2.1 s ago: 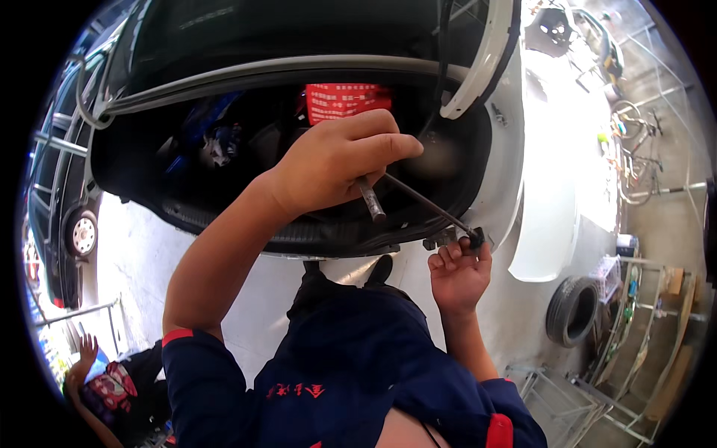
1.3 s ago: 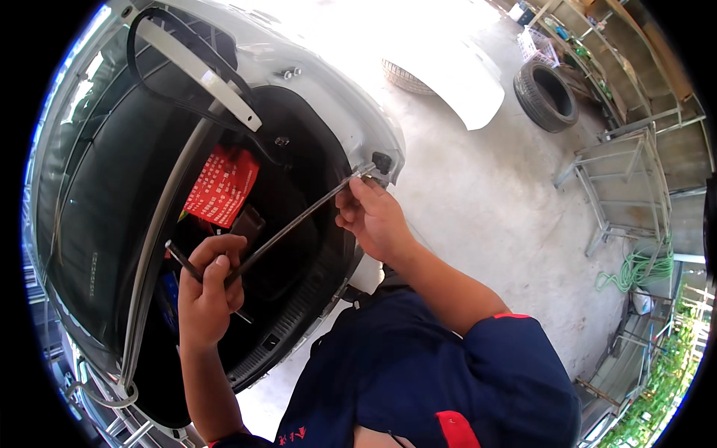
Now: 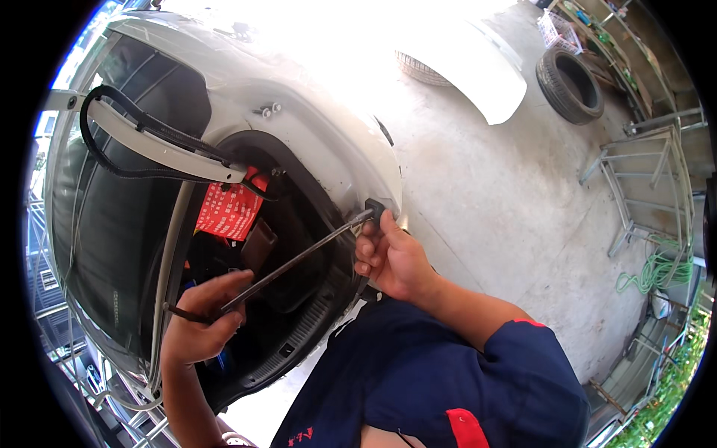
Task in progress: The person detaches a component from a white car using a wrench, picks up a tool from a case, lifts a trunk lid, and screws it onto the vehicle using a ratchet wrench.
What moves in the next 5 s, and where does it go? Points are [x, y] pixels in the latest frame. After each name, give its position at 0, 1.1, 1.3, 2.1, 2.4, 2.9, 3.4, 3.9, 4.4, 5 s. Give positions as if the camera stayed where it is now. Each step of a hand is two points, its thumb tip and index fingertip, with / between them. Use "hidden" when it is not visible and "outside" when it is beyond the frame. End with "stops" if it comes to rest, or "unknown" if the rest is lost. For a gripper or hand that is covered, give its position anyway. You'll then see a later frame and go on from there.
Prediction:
T-handle socket wrench: [282, 268] [285, 265] [280, 277] [234, 321] [262, 302] hidden hidden hidden hidden hidden
left hand: [229, 315]/[243, 277] [233, 319]/[240, 304] [233, 327]/[246, 322] [238, 328]/[238, 323] [256, 316]/[253, 311] [329, 344]/[332, 336] [361, 358]/[359, 360] [415, 259]/[412, 258] [426, 313]/[424, 308] [480, 382]/[483, 377]
right hand: [389, 208]/[371, 232] [392, 209]/[381, 233] [398, 204]/[383, 228] [367, 283]/[369, 289] [463, 311]/[464, 313] [429, 323]/[431, 318] [499, 335]/[497, 334] [523, 314]/[518, 315] [539, 276]/[537, 276] [439, 288]/[439, 285]

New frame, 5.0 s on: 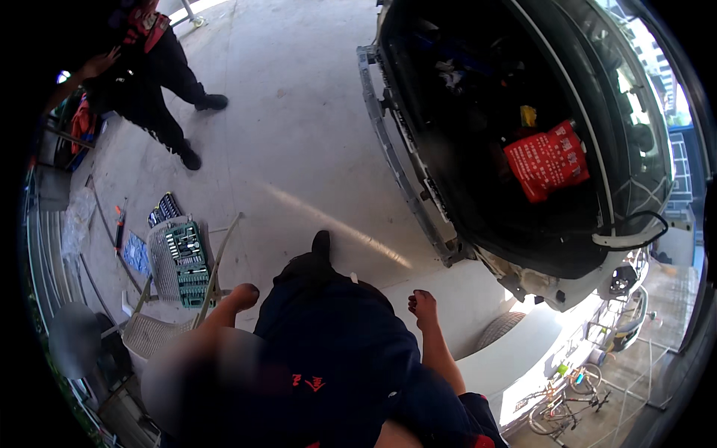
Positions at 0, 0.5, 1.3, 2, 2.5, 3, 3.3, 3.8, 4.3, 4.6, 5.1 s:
left hand: [258, 291]/[259, 295] [248, 278]/[250, 275] [197, 256]/[200, 254] [182, 250]/[178, 250] [178, 250]/[181, 252] [177, 245]/[179, 247] [187, 251]/[191, 249] [185, 246]/[185, 249] [194, 255]/[193, 248] [194, 253]/[193, 247] [186, 248]/[186, 251]
right hand: [418, 293]/[415, 292] [387, 211]/[387, 215] [311, 192]/[318, 196] [266, 199]/[273, 202] [267, 208]/[276, 210] [269, 211]/[277, 214] [270, 213]/[278, 217] [268, 216]/[278, 221] [271, 219]/[279, 223] [273, 220]/[282, 225] [248, 215]/[256, 221]

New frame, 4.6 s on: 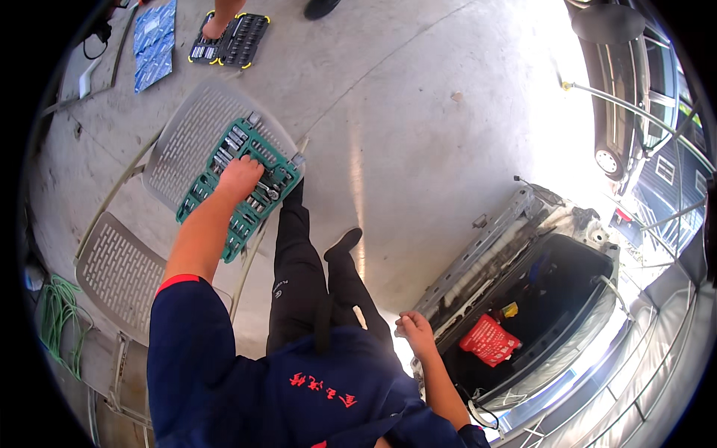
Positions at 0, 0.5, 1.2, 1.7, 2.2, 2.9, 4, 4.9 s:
ratchet wrench with black handle: [263, 186] [278, 211] [555, 326] [587, 300] [597, 270] [610, 272] [621, 263] [620, 262]
chrome deep socket: hidden hidden [543, 269] [573, 266] [587, 249] [611, 253] [614, 264] [613, 264]
left hand: [250, 181]/[255, 173] [271, 215]/[263, 210] [556, 263]/[547, 275] [582, 264]/[574, 270] [592, 251]/[585, 257] [613, 258]/[607, 259] [622, 229]/[619, 233] [620, 228]/[617, 231]
right hand: [405, 318]/[400, 316] [401, 309]/[394, 307] [544, 317]/[541, 309] [578, 290]/[578, 286] [594, 265]/[590, 265] [602, 271]/[603, 266] [614, 260]/[614, 265] [614, 254]/[615, 260]

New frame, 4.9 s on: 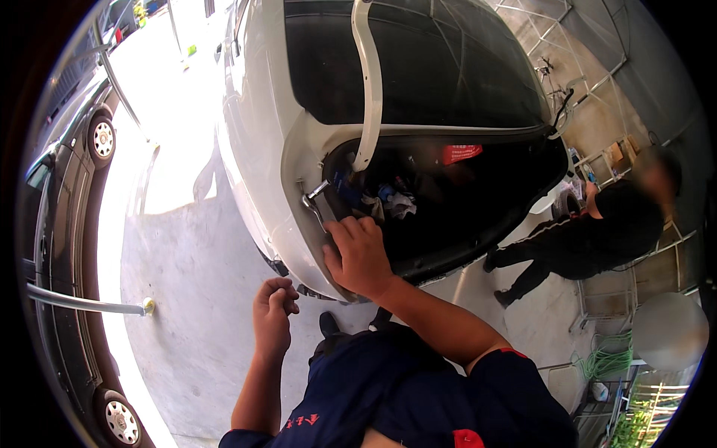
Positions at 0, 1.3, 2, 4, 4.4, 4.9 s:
white trunk lid: [546, 202] [546, 202] [546, 202] [546, 202] [546, 202] [529, 177]
left hand: [281, 291]/[291, 285] [425, 298]/[420, 304] [537, 253]/[535, 254] [559, 212]/[558, 214] [554, 207]/[552, 210] [529, 206]/[527, 211]
right hand: [331, 248]/[330, 226] [472, 382]/[469, 382] [532, 337]/[527, 337] [590, 213]/[588, 214] [566, 196]/[565, 200] [550, 190]/[547, 197]

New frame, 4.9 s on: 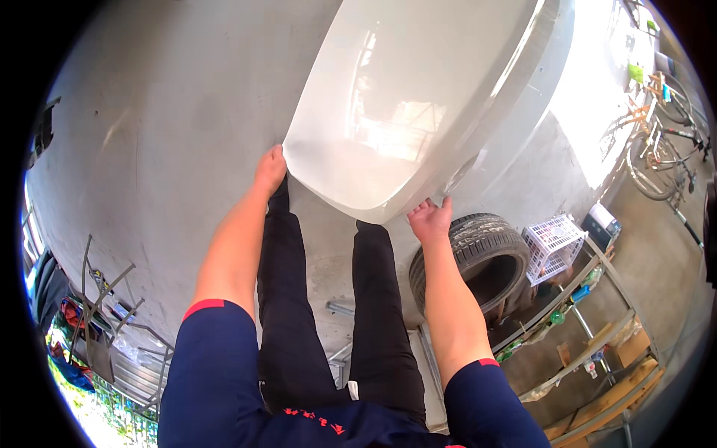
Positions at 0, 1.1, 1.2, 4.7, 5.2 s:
white trunk lid: [420, 84] [513, 38] [533, 38] hidden hidden
left hand: [278, 144]/[281, 151] [246, 246]/[262, 239] [245, 268]/[261, 258] unknown
right hand: [446, 194]/[421, 193] [543, 317]/[533, 300] [556, 333]/[546, 319] unknown

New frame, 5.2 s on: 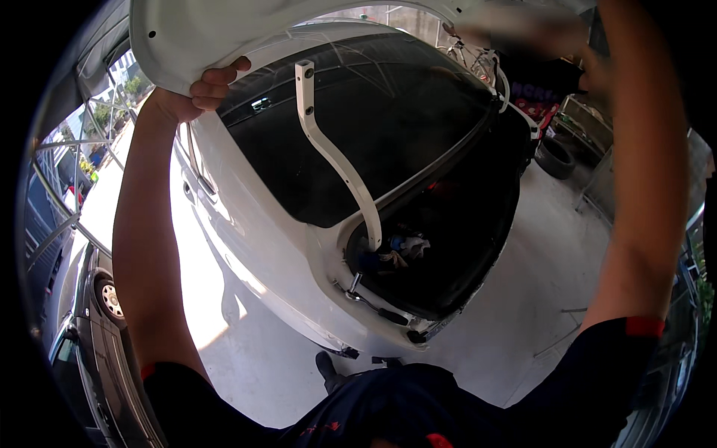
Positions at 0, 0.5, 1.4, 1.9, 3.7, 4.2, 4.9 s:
white trunk lid: [258, 17] [279, 33] [288, 55] [287, 62] [274, 94] [285, 82] [291, 62]
left hand: [216, 34]/[241, 63] [252, 96]/[267, 113] [281, 144]/[304, 160] [281, 149]/[305, 163] [275, 142]/[295, 151] stops

